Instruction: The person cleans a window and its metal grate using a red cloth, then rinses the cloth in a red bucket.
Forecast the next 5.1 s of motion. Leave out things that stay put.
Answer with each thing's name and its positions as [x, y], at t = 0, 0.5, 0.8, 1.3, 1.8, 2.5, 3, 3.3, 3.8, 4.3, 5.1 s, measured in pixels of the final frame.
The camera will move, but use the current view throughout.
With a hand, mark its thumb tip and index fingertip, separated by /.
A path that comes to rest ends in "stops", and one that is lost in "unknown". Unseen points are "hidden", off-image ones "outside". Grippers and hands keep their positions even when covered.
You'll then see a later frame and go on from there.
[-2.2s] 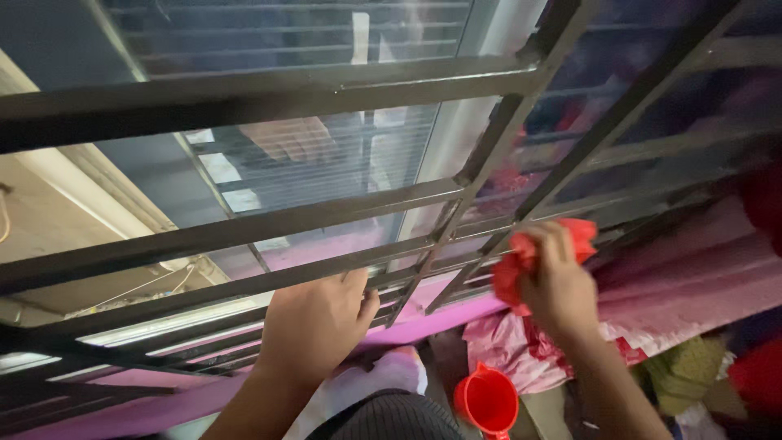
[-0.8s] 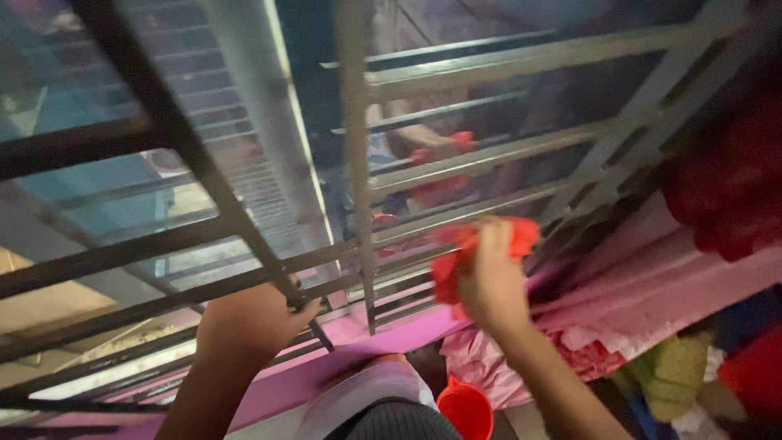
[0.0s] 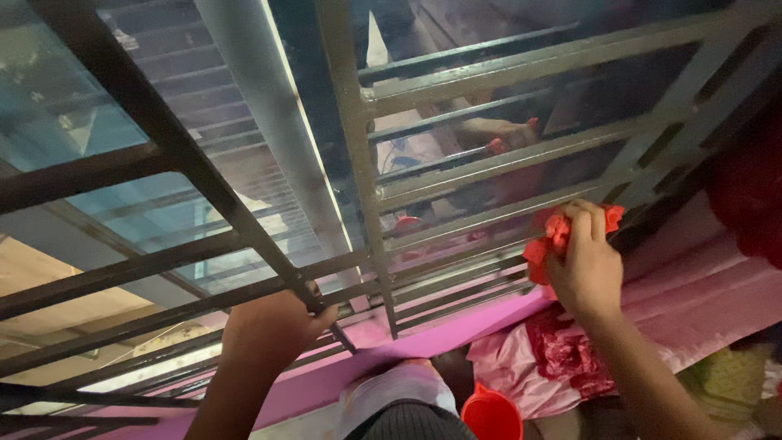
red cloth: [565, 240] [422, 290] [514, 257] [570, 247] [532, 253] [409, 288] [437, 277] [563, 246] [506, 259] [418, 286] [568, 254]
right hand: [555, 248]/[569, 208] [403, 310]/[397, 267] [509, 276]/[495, 231] [562, 256]/[580, 214] [531, 255]/[535, 222] [407, 305]/[396, 267] [432, 296]/[414, 262] [555, 251]/[551, 217] [492, 258]/[500, 230] [397, 294]/[400, 272] [589, 252]/[573, 224]

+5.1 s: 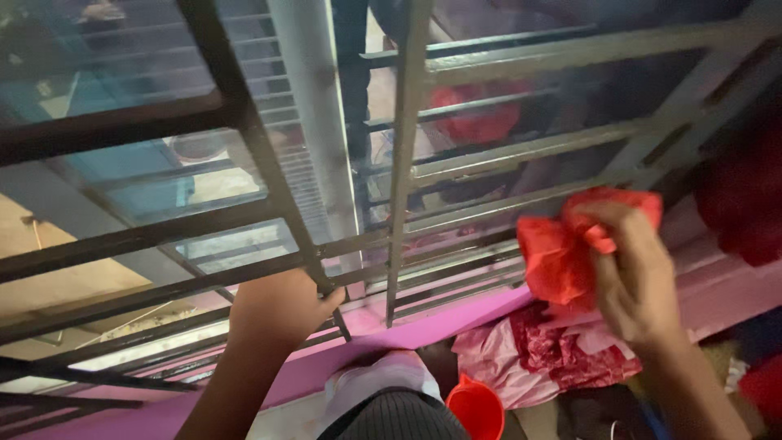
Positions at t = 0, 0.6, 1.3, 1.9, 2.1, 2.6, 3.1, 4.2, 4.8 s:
red cloth: [582, 238] [471, 227] [601, 190] [442, 236] [535, 206] [633, 191] [514, 167] [473, 173] [650, 129]
right hand: [602, 236]/[588, 209] [466, 240]/[470, 204] [587, 204]/[590, 174] [417, 260]/[410, 219] [521, 225]/[516, 191] [623, 232]/[636, 155] [509, 188]/[503, 140] [430, 205]/[431, 155] [640, 142]/[641, 102]

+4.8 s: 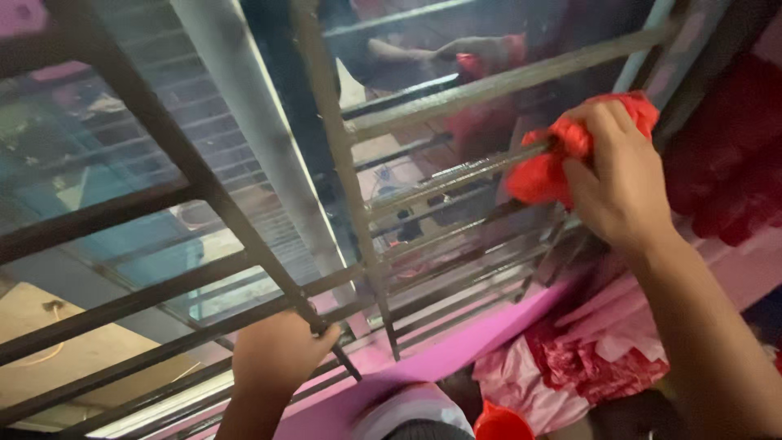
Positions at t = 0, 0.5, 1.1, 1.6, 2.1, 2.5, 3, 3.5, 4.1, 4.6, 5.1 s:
red cloth: [574, 144] [579, 92] [557, 102] [408, 141] [590, 61] [419, 127] [612, 58] [425, 131] [420, 293] [547, 235] [420, 297]
left hand: [338, 329]/[313, 333] [335, 329]/[307, 343] [338, 329]/[307, 342] [336, 331]/[310, 348] [339, 327]/[305, 341] [334, 331]/[311, 345] [337, 327]/[305, 342] [337, 329]/[306, 338] [340, 330]/[310, 347] [337, 329]/[310, 340] [341, 327]/[309, 340]
right hand: [569, 156]/[561, 123] [577, 102]/[591, 36] [569, 99]/[581, 54] [384, 155]/[380, 112] [609, 73]/[587, 59] [412, 160]/[389, 102] [621, 70]/[627, 22] [423, 195]/[384, 118] [425, 323]/[404, 274] [536, 249]/[539, 222] [396, 323]/[388, 280]

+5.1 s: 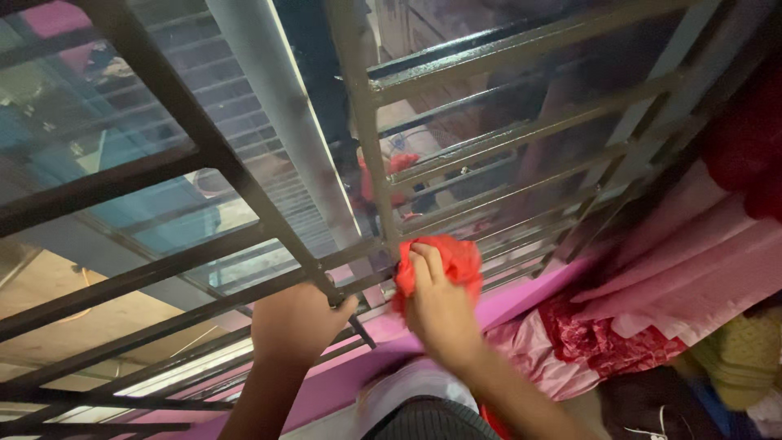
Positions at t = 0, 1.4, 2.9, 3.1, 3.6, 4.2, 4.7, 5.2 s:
red cloth: [436, 271] [361, 250] [367, 111] [380, 87] [397, 75] [419, 174] [414, 204] [422, 248]
left hand: [355, 299]/[324, 311] [347, 293]/[330, 291] [349, 304]/[321, 317] [349, 305]/[318, 321] [348, 302]/[320, 320] [351, 304]/[317, 316] [350, 302]/[318, 316] [348, 302]/[320, 310]
right hand: [412, 296]/[404, 253] [372, 234]/[368, 213] [410, 112]/[388, 60] [389, 155]/[354, 106] [392, 139]/[328, 55] [393, 244]/[345, 202] [399, 275]/[351, 235] [416, 276]/[396, 220]

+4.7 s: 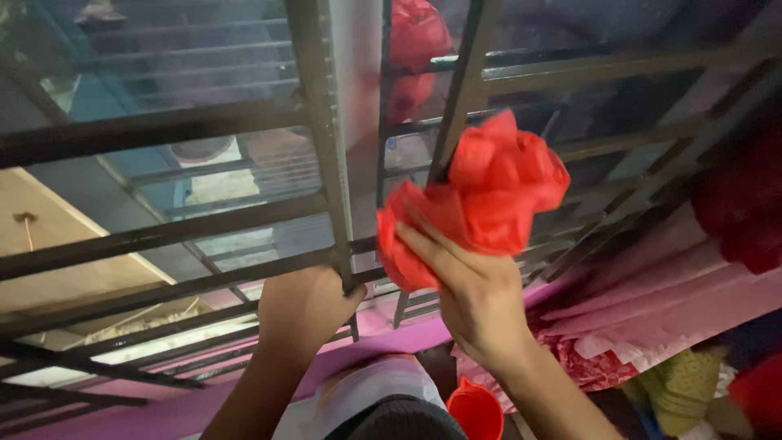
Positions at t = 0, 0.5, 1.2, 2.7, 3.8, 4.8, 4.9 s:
red cloth: [474, 202] [462, 247] [487, 241] [493, 259] [522, 254] [452, 278] [453, 282]
left hand: [365, 292]/[327, 303] [362, 291]/[331, 296] [362, 289]/[334, 301] [363, 287]/[335, 298] [365, 289]/[334, 297] [367, 288]/[339, 289] [367, 289]/[339, 290]
right hand: [443, 269]/[408, 223] [450, 273]/[442, 215] [487, 266]/[479, 213] [477, 276]/[525, 221] [516, 263]/[530, 220] [443, 303]/[449, 249] [445, 315]/[446, 259]

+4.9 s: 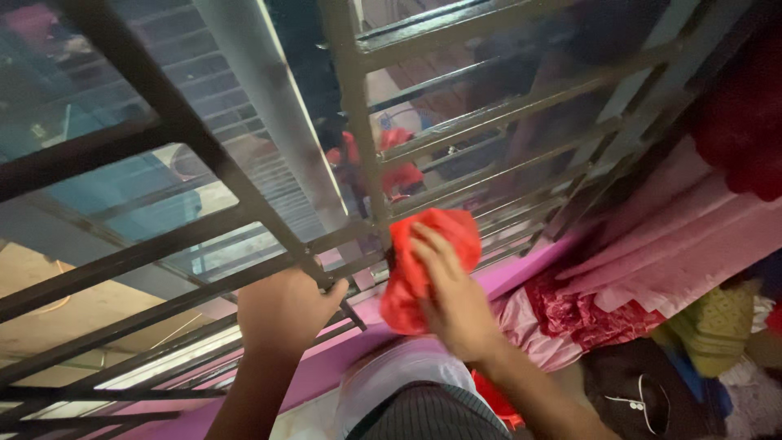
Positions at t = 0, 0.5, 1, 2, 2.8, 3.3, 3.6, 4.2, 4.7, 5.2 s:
red cloth: [428, 264] [529, 236] [455, 266] [501, 243] [497, 246] [447, 270] [455, 266] [470, 256] [562, 206] [552, 212]
right hand: [426, 298]/[415, 242] [526, 252]/[522, 211] [460, 279]/[440, 244] [498, 254]/[500, 232] [486, 251]/[481, 235] [447, 283]/[440, 250] [451, 273]/[442, 250] [467, 268]/[462, 237] [579, 192]/[601, 170] [568, 202]/[578, 175]

